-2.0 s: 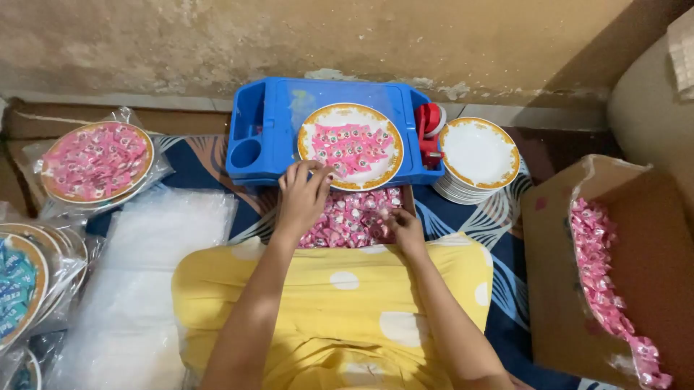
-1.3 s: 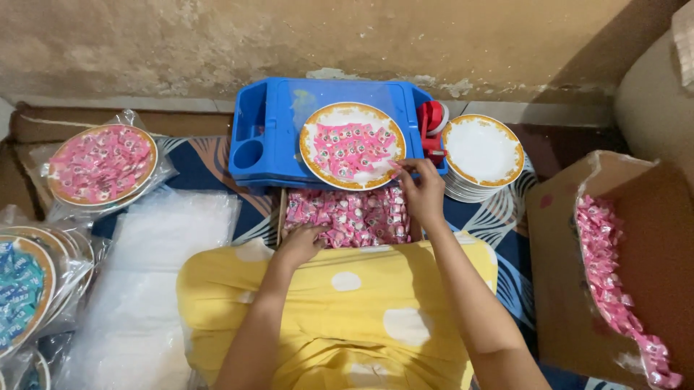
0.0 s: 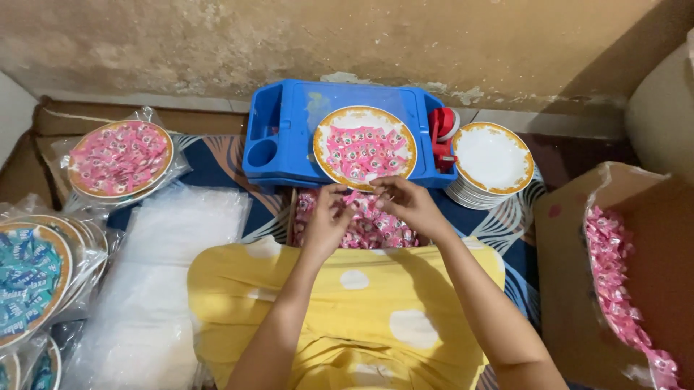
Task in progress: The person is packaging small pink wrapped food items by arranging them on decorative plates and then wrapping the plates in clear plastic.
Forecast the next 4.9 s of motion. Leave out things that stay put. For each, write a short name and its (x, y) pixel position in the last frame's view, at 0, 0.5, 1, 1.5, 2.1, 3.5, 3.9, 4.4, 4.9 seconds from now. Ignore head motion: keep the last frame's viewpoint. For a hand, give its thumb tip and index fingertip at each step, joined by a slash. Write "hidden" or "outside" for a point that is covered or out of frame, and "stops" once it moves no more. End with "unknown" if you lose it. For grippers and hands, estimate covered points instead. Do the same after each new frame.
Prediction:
pink wrapped candy: (350, 202) (349, 159) (352, 159) (352, 159) (352, 159) hidden hidden hidden hidden
pink wrapped candy: (382, 198) (396, 167) (396, 166) (396, 166) (396, 166) hidden hidden hidden hidden
pink wrapped candy: hidden hidden hidden hidden (320, 216) (326, 166) (342, 152) (344, 159) (344, 159)
pink wrapped candy: hidden hidden hidden hidden (391, 222) (401, 157) (397, 147) stops
left hand: (354, 209)/(344, 189) (351, 172)/(350, 156) (338, 221)/(338, 212) (338, 246)/(337, 231) (325, 227)/(321, 207) (331, 171)/(333, 157) (340, 156)/(345, 148) (332, 239)/(334, 215) (335, 245)/(341, 232)
right hand: (376, 206)/(374, 184) (400, 170)/(399, 161) (413, 206)/(410, 200) (372, 248)/(369, 231) (387, 229)/(386, 212) (398, 164)/(397, 151) (399, 150)/(394, 135) (405, 209)/(405, 204) (369, 245)/(366, 228)

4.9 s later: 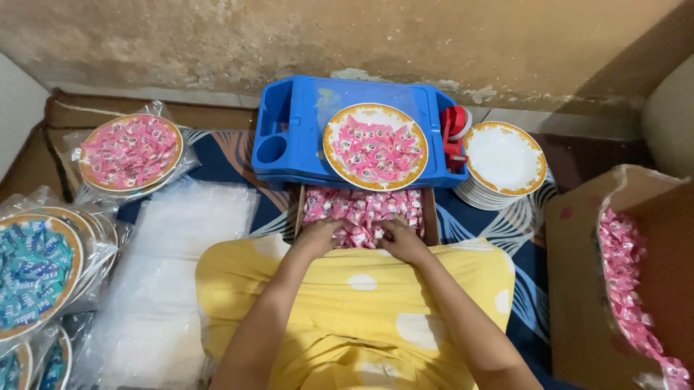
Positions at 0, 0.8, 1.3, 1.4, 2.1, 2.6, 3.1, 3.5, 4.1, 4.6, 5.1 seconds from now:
pink wrapped candy: hidden (326, 214) (331, 223) (330, 224) (332, 183) (359, 153) (362, 149) hidden hidden hidden hidden
pink wrapped candy: hidden (398, 215) (397, 221) (392, 225) (405, 164) (408, 145) (402, 144) hidden hidden hidden hidden
left hand: (341, 243)/(347, 231) (327, 222)/(329, 208) (332, 231)/(336, 224) (331, 229)/(335, 222) (331, 188)/(334, 182) (357, 157)/(363, 153) (362, 164)/(365, 146) (344, 164)/(350, 145) (357, 145)/(356, 135) (362, 144)/(363, 133) (356, 129)/(358, 125)
right hand: (376, 244)/(373, 227) (394, 217)/(397, 210) (395, 220)/(394, 211) (387, 227)/(385, 216) (406, 168)/(405, 159) (415, 146)/(417, 141) (406, 146)/(404, 138) (427, 154)/(423, 141) (403, 141)/(407, 136) (407, 134)/(414, 133) (428, 146)/(433, 146)

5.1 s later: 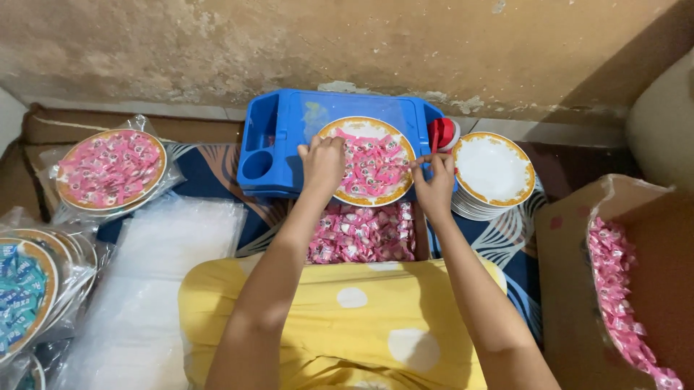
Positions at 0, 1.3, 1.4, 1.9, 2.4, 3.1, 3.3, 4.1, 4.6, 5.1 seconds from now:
pink wrapped candy: hidden (317, 234) (314, 232) (305, 221) (337, 156) (333, 146) (334, 147) (348, 151) hidden hidden
pink wrapped candy: hidden (387, 235) (387, 236) (408, 227) (381, 161) (398, 148) (401, 148) (382, 154) hidden hidden
left hand: (341, 148)/(343, 145) (321, 243)/(328, 224) (317, 242)/(320, 221) (307, 224)/(308, 207) (335, 163)/(341, 148) (331, 160)/(337, 140) (337, 158)/(338, 142) (349, 175)/(353, 158) (349, 147)/(351, 144) (333, 172)/(329, 160)
right hand: (413, 165)/(419, 164) (386, 234)/(382, 232) (391, 237)/(389, 235) (412, 231)/(407, 230) (389, 172)/(385, 169) (400, 153)/(398, 145) (400, 151)/(400, 148) (375, 171)/(381, 161) (394, 151)/(397, 151) (375, 162)/(376, 151)

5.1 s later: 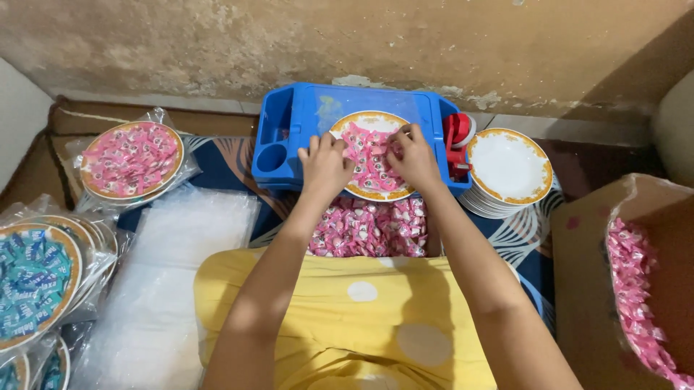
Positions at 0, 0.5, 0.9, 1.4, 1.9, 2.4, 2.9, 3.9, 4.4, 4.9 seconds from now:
pink wrapped candy: hidden hidden hidden hidden hidden hidden hidden (329, 254) (371, 172) (339, 168)
left hand: (347, 163)/(344, 152) (341, 146)/(339, 148) (350, 154)/(344, 145) (349, 143)/(344, 140) (349, 129)/(348, 134) (347, 169)/(338, 190) (348, 257)/(351, 240) (323, 243)/(315, 244) (370, 179)/(375, 169) (344, 176)/(335, 166)
right hand: (389, 155)/(391, 143) (388, 143)/(380, 134) (387, 139)/(383, 132) (392, 144)/(388, 122) (393, 147)/(390, 125) (427, 183)/(424, 178) (369, 255)/(379, 238) (393, 244)/(396, 241) (391, 243)/(397, 240) (399, 240)/(401, 233)

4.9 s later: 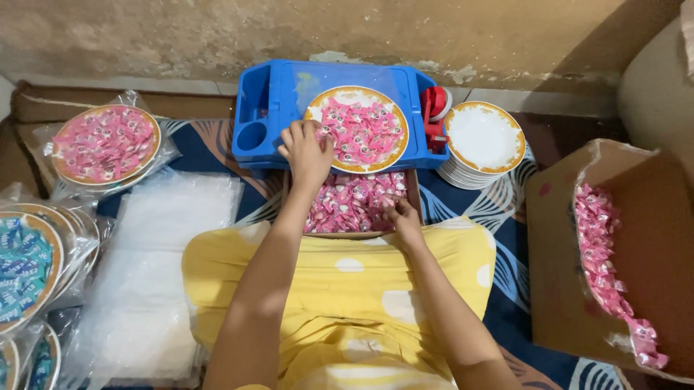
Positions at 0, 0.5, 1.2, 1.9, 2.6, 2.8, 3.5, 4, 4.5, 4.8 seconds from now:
pink wrapped candy: (389, 203) (398, 179) (401, 138) (396, 135) (396, 135) (396, 135) hidden hidden hidden hidden
pink wrapped candy: hidden hidden hidden hidden (317, 189) (314, 167) (327, 118) stops
pink wrapped candy: hidden hidden hidden hidden (389, 197) (388, 199) (393, 196) (414, 169) (400, 121) (401, 112)
left hand: (329, 140)/(319, 130) (319, 202)/(322, 193) (327, 218)/(327, 207) (325, 210)/(327, 208) (323, 198)/(322, 194) (315, 177)/(314, 177) (329, 138)/(329, 138) (319, 198)/(324, 186) (327, 217)/(328, 208) (323, 210)/(328, 209)
right hand: (385, 203)/(386, 197) (400, 178)/(401, 172) (403, 148)/(397, 132) (373, 226)/(364, 211) (385, 204)/(381, 192) (385, 206)/(381, 194) (389, 202)/(388, 191) (419, 175)/(422, 163) (399, 128)/(399, 116) (405, 123)/(400, 100)

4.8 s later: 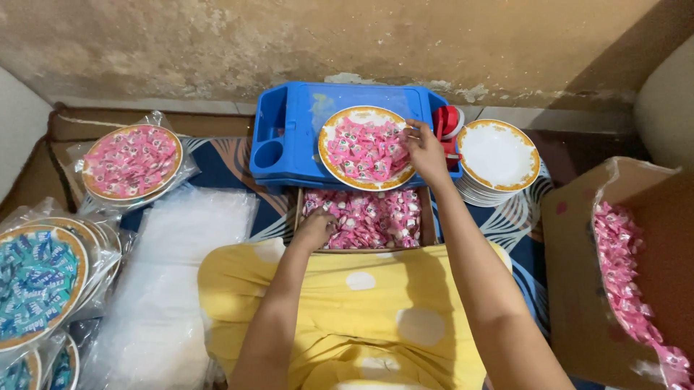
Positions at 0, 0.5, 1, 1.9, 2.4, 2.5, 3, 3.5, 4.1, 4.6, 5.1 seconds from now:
pink wrapped candy: hidden (325, 227) (314, 207) (366, 139) (361, 144) (361, 144) hidden hidden hidden hidden hidden
pink wrapped candy: hidden hidden hidden hidden hidden hidden (326, 222) (324, 219) (319, 215) (318, 154) (345, 130)
pink wrapped candy: hidden hidden hidden hidden hidden hidden (391, 220) (395, 217) (403, 215) (403, 211) (431, 144)
left hand: (331, 228)/(336, 226) (325, 239)/(329, 229) (324, 220)/(324, 200) (368, 156)/(374, 147) (343, 233)/(341, 215) (342, 245)/(340, 223) (326, 226)/(334, 220) (326, 230)/(331, 212) (328, 223)/(330, 210) (322, 158)/(320, 153) (345, 136)/(342, 130)
right hand: (411, 144)/(406, 121) (430, 184)/(427, 176) (404, 222)/(400, 216) (404, 226)/(398, 221) (390, 232)/(388, 212) (378, 242)/(376, 221) (392, 228)/(390, 217) (385, 224)/(385, 226) (390, 217)/(390, 217) (398, 215)/(399, 208) (418, 147)/(421, 143)

